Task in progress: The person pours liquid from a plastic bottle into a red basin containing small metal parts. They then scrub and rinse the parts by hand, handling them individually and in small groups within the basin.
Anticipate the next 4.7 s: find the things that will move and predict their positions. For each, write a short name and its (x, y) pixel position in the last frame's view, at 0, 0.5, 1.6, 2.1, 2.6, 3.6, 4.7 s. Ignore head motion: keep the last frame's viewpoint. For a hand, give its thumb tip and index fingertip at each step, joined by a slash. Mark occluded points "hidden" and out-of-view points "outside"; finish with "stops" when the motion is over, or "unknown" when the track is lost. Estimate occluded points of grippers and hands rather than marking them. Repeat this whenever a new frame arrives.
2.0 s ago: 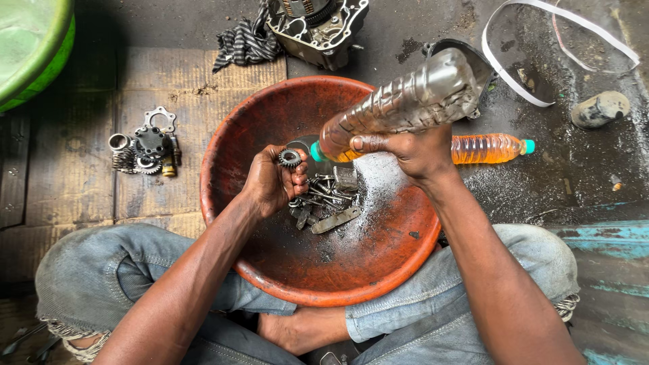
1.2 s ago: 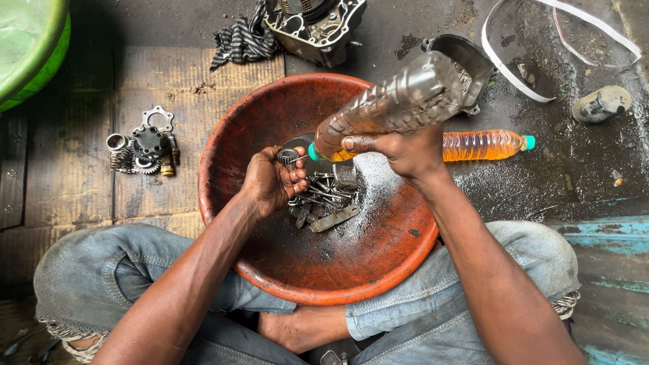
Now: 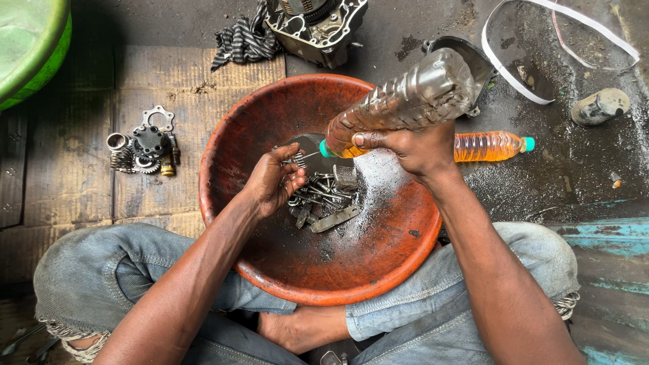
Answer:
clear plastic bottle with teal cap: (399, 104) (399, 104) (393, 108) (388, 109) (404, 97) (371, 49) (371, 49)
small steel gear: (296, 159) (295, 160) (295, 159) (295, 160) (302, 163) (282, 151) (298, 174)
left hand: (294, 146)/(301, 154) (294, 147)/(299, 154) (292, 146)/(298, 154) (291, 147)/(299, 155) (304, 150)/(310, 150) (278, 148)/(291, 136) (303, 179)/(315, 170)
right hand: (359, 134)/(374, 108) (360, 135)/(375, 108) (353, 140)/(367, 112) (351, 141)/(367, 110) (371, 113)/(391, 86) (416, 51)/(387, 62) (352, 171)/(355, 152)

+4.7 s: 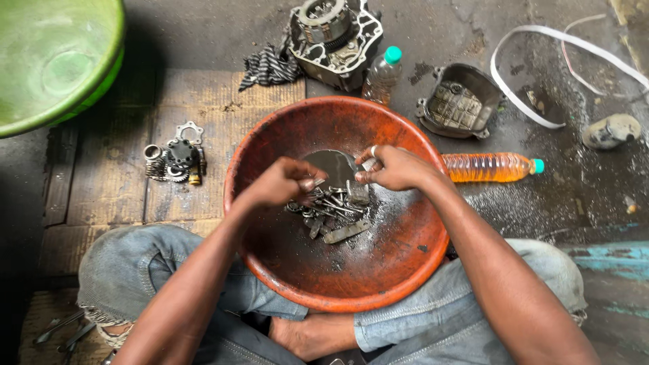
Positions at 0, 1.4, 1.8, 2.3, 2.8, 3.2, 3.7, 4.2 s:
small steel gear: (307, 182) (184, 128) stops
grey scrubbing pad: (358, 192) (354, 186) (355, 195) (331, 151) (346, 161) (354, 172) (335, 170) (326, 176)
handful of metal bolts: hidden hidden hidden hidden (309, 175) (312, 179) (309, 188) (311, 177)
left hand: (312, 187)/(324, 180) (301, 168)/(302, 163) (294, 206)/(309, 198) (292, 210)/(297, 204) (303, 188)/(312, 184) (305, 190)/(317, 188) (297, 191)/(305, 189) (301, 180)/(312, 177)
right hand: (358, 182)/(362, 165) (351, 192)/(351, 167) (355, 198)/(353, 181) (328, 158)/(335, 151) (351, 168)/(348, 163) (364, 177)/(358, 172) (353, 167)/(326, 167) (351, 173)/(324, 169)

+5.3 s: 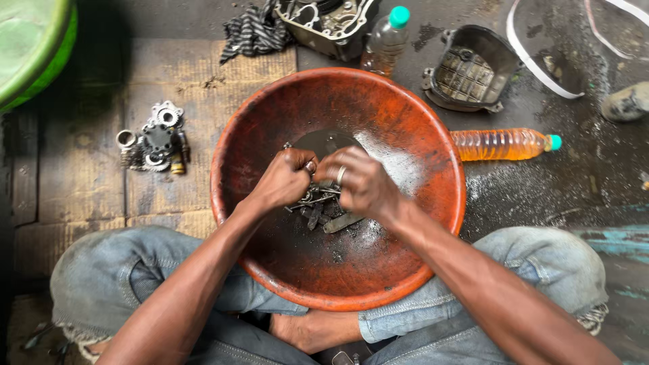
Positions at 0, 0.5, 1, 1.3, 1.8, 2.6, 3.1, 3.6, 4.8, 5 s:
grey scrubbing pad: (327, 177) (344, 150) (337, 156) (325, 154) (346, 151) (354, 132) (343, 146) (356, 163) (338, 170) (338, 154)
handful of metal bolts: (309, 168) (309, 169) (305, 155) (316, 171) (320, 179) (307, 160) (312, 166) (316, 172) (318, 169) (322, 168)
left hand: (300, 175)/(311, 174) (301, 168)/(309, 176) (301, 150)/(313, 148) (315, 159)/(322, 165) (313, 177)/(318, 165) (303, 156)/(318, 144) (340, 198)/(348, 194) (310, 175)/(319, 180) (310, 174)/(322, 162) (312, 177)/(324, 165)
right hand: (352, 180)/(322, 176) (358, 147)/(338, 144) (354, 161)/(341, 154) (343, 155)/(324, 147) (360, 150)/(339, 147) (364, 134)/(353, 126) (344, 154)/(338, 148) (377, 163)/(348, 162) (341, 169)/(346, 152) (337, 161)/(341, 151)

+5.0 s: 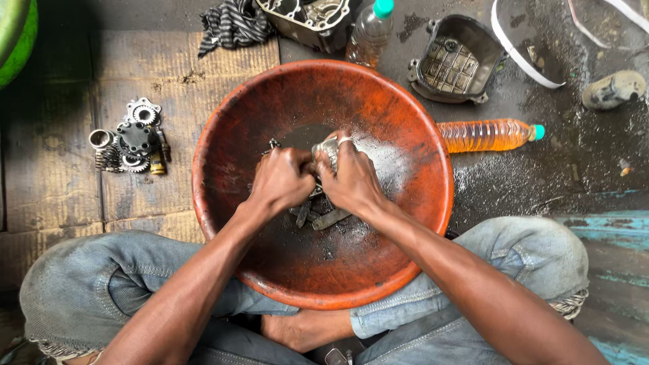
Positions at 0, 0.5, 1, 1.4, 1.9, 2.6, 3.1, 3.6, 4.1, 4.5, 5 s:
grey scrubbing pad: (326, 152) (318, 145) (319, 152) (334, 150) (323, 146) (326, 138) (302, 177) (308, 158) (353, 138) (324, 141) (338, 147)
handful of metal bolts: (309, 166) (305, 162) (301, 165) (301, 159) (306, 159) (307, 159) (297, 156) (301, 168) (296, 157) (291, 155) (285, 153)
left hand: (300, 176)/(312, 164) (294, 160)/(306, 171) (301, 154)/(306, 166) (297, 149)/(303, 162) (306, 157)/(311, 165) (306, 149)/(317, 159) (282, 134)/(308, 141) (297, 131)/(321, 141) (306, 158)/(302, 157) (318, 199)/(336, 190) (299, 152)/(292, 147)
right hand: (324, 160)/(328, 149) (321, 158)/(315, 146) (340, 158)/(320, 144) (353, 161)/(332, 143) (350, 154)/(331, 130) (345, 145)/(327, 124) (306, 186)/(307, 158) (305, 165)/(313, 143) (365, 147)/(368, 121) (333, 145)/(336, 137) (345, 160)/(346, 145)

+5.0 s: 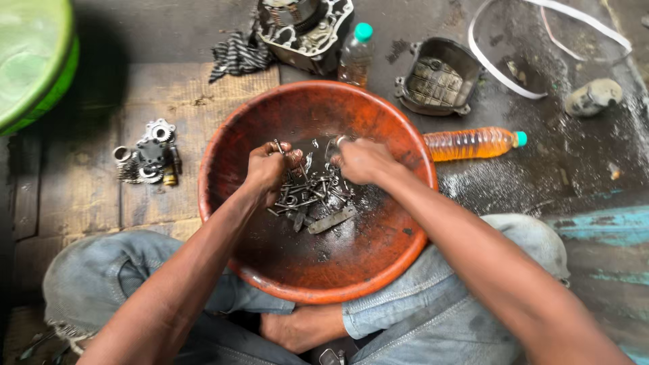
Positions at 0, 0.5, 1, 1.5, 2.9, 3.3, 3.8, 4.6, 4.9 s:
grey scrubbing pad: (334, 150) (312, 167) (312, 180) hidden (328, 156) (350, 134) (344, 156) (328, 155) (321, 158)
handful of metal bolts: (284, 154) (301, 184) (301, 192) (309, 194) (287, 162) (289, 162) (299, 168) stops
left hand: (297, 154)/(290, 150) (305, 176)/(311, 176) (309, 174)/(320, 176) (312, 176)/(325, 182) (287, 152)/(283, 158) (301, 160)/(304, 151) (305, 166)/(310, 151) (311, 164)/(316, 171) (300, 173)/(307, 181)
right hand: (339, 161)/(341, 148) (310, 174)/(321, 151) (332, 181)/(305, 179) (338, 183)/(310, 183) (335, 157)/(332, 161) (331, 151)/(338, 143) (339, 186)/(339, 164) (332, 158)/(332, 151) (322, 165)/(317, 154)

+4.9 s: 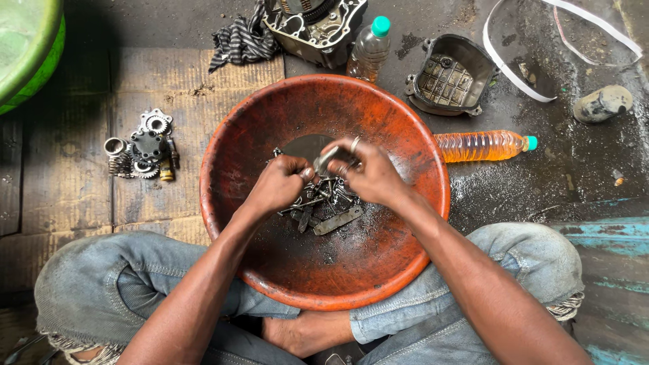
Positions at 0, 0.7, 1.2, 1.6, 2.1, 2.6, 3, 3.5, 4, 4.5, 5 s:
grey scrubbing pad: (330, 160) (315, 209) (327, 186) (326, 186) (328, 178) (327, 184) (350, 151) (326, 151) (324, 172) (328, 154) (351, 154)
handful of metal bolts: (307, 173) (304, 200) (307, 185) (307, 188) (308, 184) (309, 183) (311, 179) (281, 177) (309, 187) (313, 182) (303, 179)
left hand: (306, 175)/(313, 183) (314, 203)/(307, 210) (305, 193)/(308, 198) (299, 189)/(301, 186) (300, 188)/(303, 187) (312, 184)/(313, 193) (305, 177)/(313, 186) (288, 149)/(291, 153) (318, 193)/(323, 184) (320, 182)/(325, 163) (311, 180)/(313, 170)
right hand: (331, 168)/(326, 156) (321, 218)/(315, 204) (318, 193)/(319, 180) (321, 179)/(326, 168) (318, 178)/(322, 163) (318, 183)/(321, 166) (343, 159)/(349, 145) (338, 164)/(329, 156) (322, 182)/(319, 170) (317, 164)/(319, 147) (344, 159)/(347, 141)

